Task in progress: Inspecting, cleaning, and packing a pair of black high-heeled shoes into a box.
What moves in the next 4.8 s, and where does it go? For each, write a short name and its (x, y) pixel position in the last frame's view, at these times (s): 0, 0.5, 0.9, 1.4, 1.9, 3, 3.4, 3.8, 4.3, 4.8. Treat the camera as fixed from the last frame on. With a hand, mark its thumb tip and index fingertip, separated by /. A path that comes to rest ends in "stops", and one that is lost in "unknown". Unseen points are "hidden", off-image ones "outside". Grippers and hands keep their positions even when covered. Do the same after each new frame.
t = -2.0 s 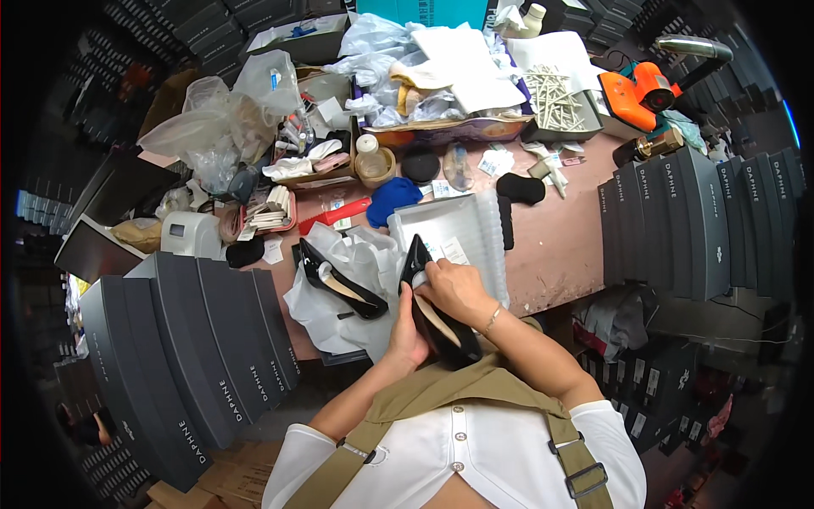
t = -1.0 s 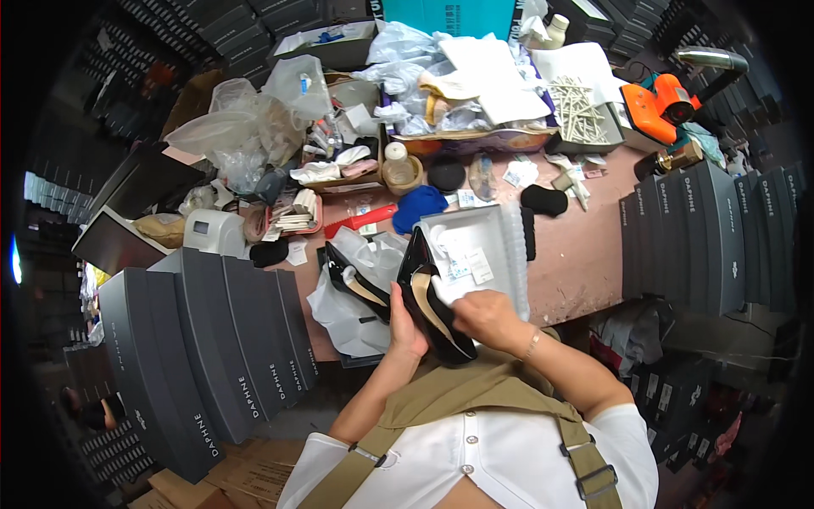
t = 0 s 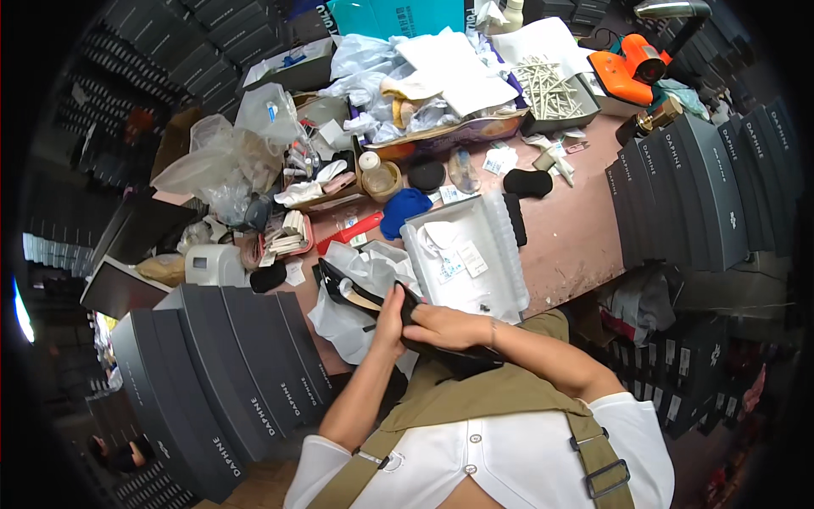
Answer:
black high-heeled shoe: (439, 341) (446, 334) (448, 337) (438, 327) (446, 328) (434, 299) (439, 309) (417, 305) (419, 308) (445, 302)
white toe insert: (439, 237) (439, 237) (439, 237) (439, 237) (439, 237) (431, 294) (424, 292) (403, 289) (405, 289) (418, 287)
left hand: (396, 281)/(409, 281) (406, 267)/(418, 266) (415, 274)/(429, 268) (404, 268)/(421, 262) (409, 284)/(430, 278) (409, 287)/(433, 279) (428, 300)/(430, 292) (408, 294)/(403, 287) (412, 287)/(411, 282) (435, 296)/(423, 280)
right hand: (411, 329)/(418, 326) (425, 302)/(433, 299) (434, 313)/(442, 307) (450, 343)/(435, 335) (426, 325)/(436, 315) (451, 321)/(434, 302) (434, 293)/(435, 282) (444, 250)/(441, 229) (454, 245)/(446, 219) (457, 295)/(440, 280)

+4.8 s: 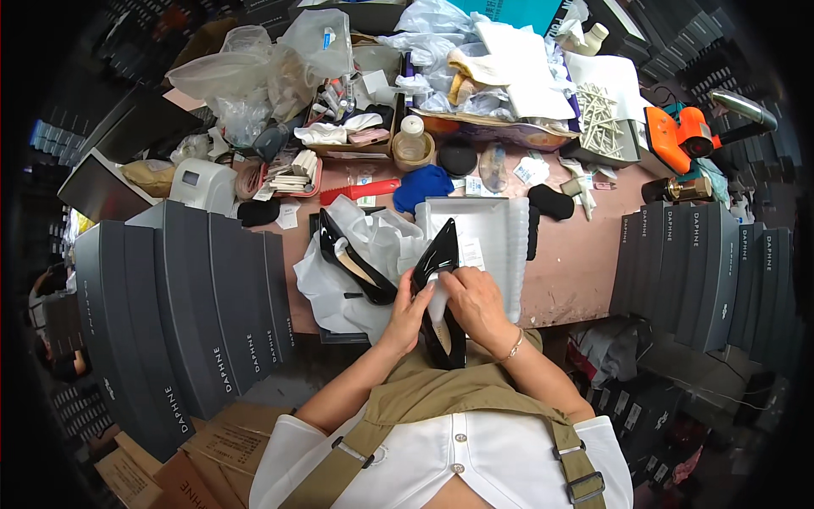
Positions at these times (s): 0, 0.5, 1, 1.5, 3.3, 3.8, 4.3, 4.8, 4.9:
black high-heeled shoe: (440, 295) (445, 308) (424, 286) (432, 290) (526, 281) (500, 276) (487, 276) (479, 275) (476, 273)
black high-heeled shoe: (352, 260) (352, 260) (352, 260) (352, 260) (472, 266) (451, 263) (435, 264) stops
white toe insert: (418, 273) (433, 275) (422, 260) (425, 266) (534, 262) (509, 255) (494, 256) (481, 243) (478, 242)
crumpled tissue wad: (459, 225) (461, 229) (463, 233) (432, 267) hidden hidden hidden hidden hidden
left hand: (433, 287)/(421, 266) (427, 287)/(419, 273) (411, 270)/(411, 262) (424, 276)/(412, 254) (471, 292)/(462, 287) (434, 301)/(430, 262) (421, 303)/(414, 266) (401, 291)/(403, 271) (402, 291)/(402, 271)
right hand: (454, 292)/(442, 272) (445, 282)/(441, 227) (463, 247)/(463, 236) (435, 288)/(437, 270) (540, 293)/(548, 275) (526, 292)/(521, 262) (514, 289)/(515, 258) (509, 284)/(503, 262) (506, 283)/(501, 261)

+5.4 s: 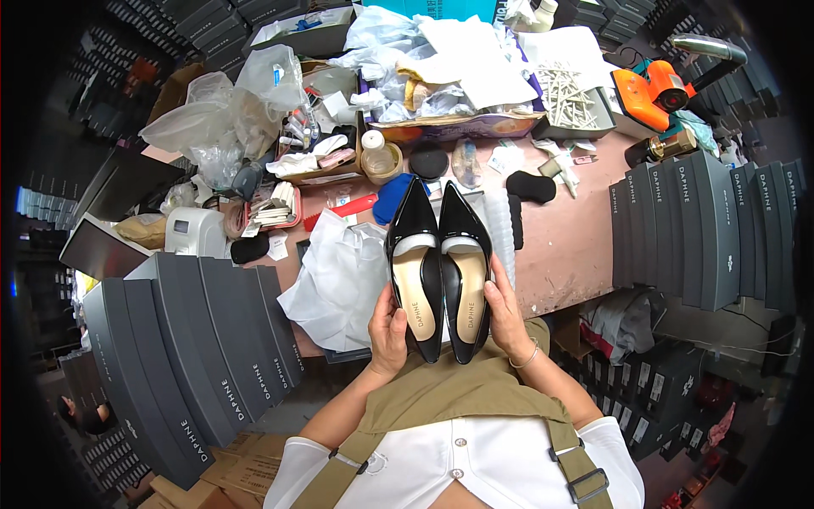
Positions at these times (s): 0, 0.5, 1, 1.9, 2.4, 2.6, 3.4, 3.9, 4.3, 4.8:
black high-heeled shoe: (466, 272) (460, 276) (468, 273) (466, 271) (480, 275) (493, 257) (458, 284) (461, 309) (459, 305) (445, 304)
black high-heeled shoe: (416, 270) (415, 270) (426, 285) (416, 277) (448, 270) (450, 266) (463, 234) stops
black cleaning sponge: (515, 223) (515, 223) (515, 223) (515, 223) (515, 223) (515, 223) (526, 245) (460, 269) (506, 231) (446, 260)
left hand: (401, 310)/(390, 279) (404, 313)/(387, 283) (401, 305)/(400, 275) (407, 274)/(414, 258) (427, 260)/(427, 243) (440, 267)/(413, 238) (450, 265)/(449, 244) (451, 283)/(455, 264) (443, 279)/(454, 262) (459, 287)/(444, 227)
right hand: (487, 283)/(492, 251) (476, 289)/(492, 255) (500, 268)/(490, 241) (488, 266)/(469, 262) (495, 256)/(485, 264) (503, 251)/(494, 257) (520, 242)/(527, 221) (459, 273)/(468, 266) (503, 216)/(506, 208) (485, 248)/(471, 238)

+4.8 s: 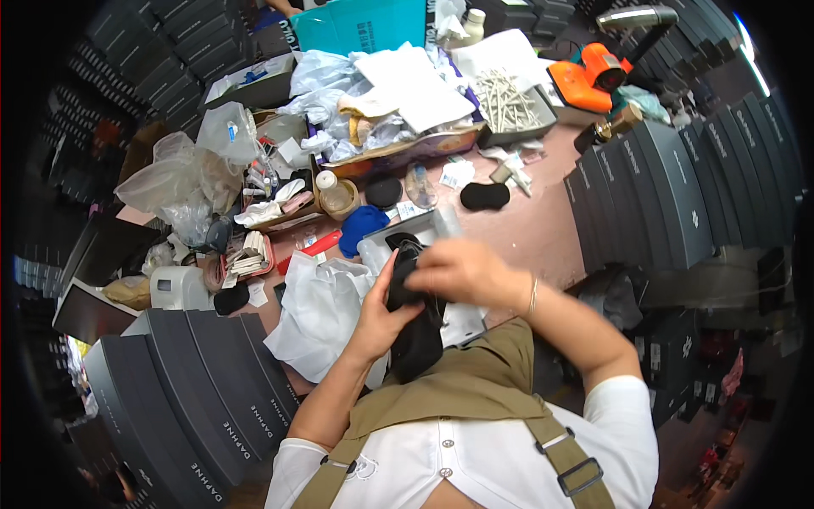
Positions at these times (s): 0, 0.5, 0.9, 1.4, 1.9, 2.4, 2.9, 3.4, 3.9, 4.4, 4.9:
black high-heeled shoe: (413, 321) (404, 328) (401, 309) (436, 330) (499, 261) (550, 257) (500, 296) (503, 300) (500, 273) hidden hidden
black high-heeled shoe: (410, 248) (410, 248) (410, 248) (410, 248) (410, 248) (410, 248) (410, 248) (410, 248) (410, 248) (419, 276) (400, 351)
black cleaning sponge: (404, 280) (399, 293) (490, 216) (481, 223) stops
white fabric dust bag: (320, 313) (320, 313) (320, 313) (320, 313) (380, 236) (433, 231) (479, 240) (477, 244) (501, 262) (534, 220) (534, 220)
left hand: (423, 303)/(399, 250) (416, 315)/(397, 264) (393, 293)/(386, 257) (372, 310)/(366, 276) (324, 292)/(332, 293) (407, 265)/(413, 258) (445, 291)/(459, 268) (464, 283)/(470, 265) (520, 341)/(532, 326) (436, 280)/(423, 278) (426, 377)/(429, 364)
right hand: (439, 262)/(423, 256) (428, 293)/(413, 292) (490, 207)/(492, 194) (482, 361)/(454, 340) (546, 286)/(498, 271) (588, 320)/(547, 293) (508, 304)/(497, 295) (523, 319)/(502, 299) (506, 298)/(502, 280) (495, 291)/(491, 267) (486, 376)/(450, 340)

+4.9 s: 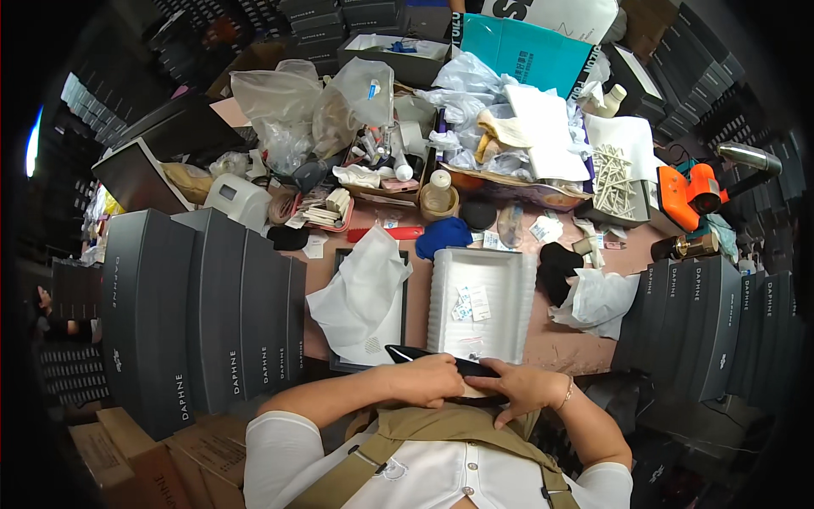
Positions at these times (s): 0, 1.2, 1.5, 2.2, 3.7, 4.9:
black high-heeled shoe: (452, 366) (474, 340) (474, 341) (517, 326) hidden hidden
white fabric dust bag: (360, 296) (419, 267) (430, 264) (509, 309) (475, 324) hidden
translucent foam liner sheet: (515, 309) (515, 309) (515, 309) (515, 309) (451, 292) (482, 311)
left hand: (445, 397)/(453, 387) (383, 305)/(383, 291) (410, 296)/(408, 272) (497, 404)/(531, 395) (440, 288)/(442, 285) (448, 386)/(450, 380)
right hand: (497, 420)/(481, 374) (518, 340)/(483, 331) (527, 351)/(489, 348) (510, 334)/(500, 313) (476, 355)/(485, 330) (453, 354)/(457, 336)

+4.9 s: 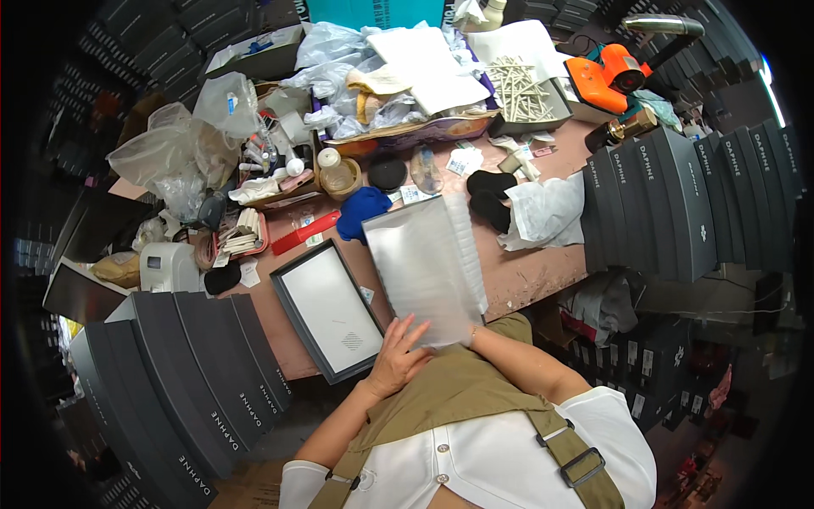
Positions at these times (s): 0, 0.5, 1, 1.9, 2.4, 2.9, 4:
white fabric dust bag: (544, 213) (555, 207) (578, 222) (432, 255) (420, 260) (413, 271) hidden
gray shoebox lid: (327, 310) (327, 310) (327, 310) (327, 310) (327, 310) (328, 309) (408, 265)
translucent foam liner sheet: (426, 270) (432, 267) (447, 270) (447, 270) (458, 259) (463, 265) hidden
left hand: (426, 356)/(425, 349) (439, 303)/(433, 273) (479, 254)/(477, 237) (424, 262)/(395, 241) (444, 288)/(418, 264) (379, 327)/(370, 331) (382, 293)/(380, 289)
right hand: (422, 319)/(419, 300) (513, 213)/(523, 195) (598, 205)/(595, 202) (440, 298)/(457, 258) (469, 280)/(465, 281) (449, 277)/(451, 245) (438, 270)/(442, 260)

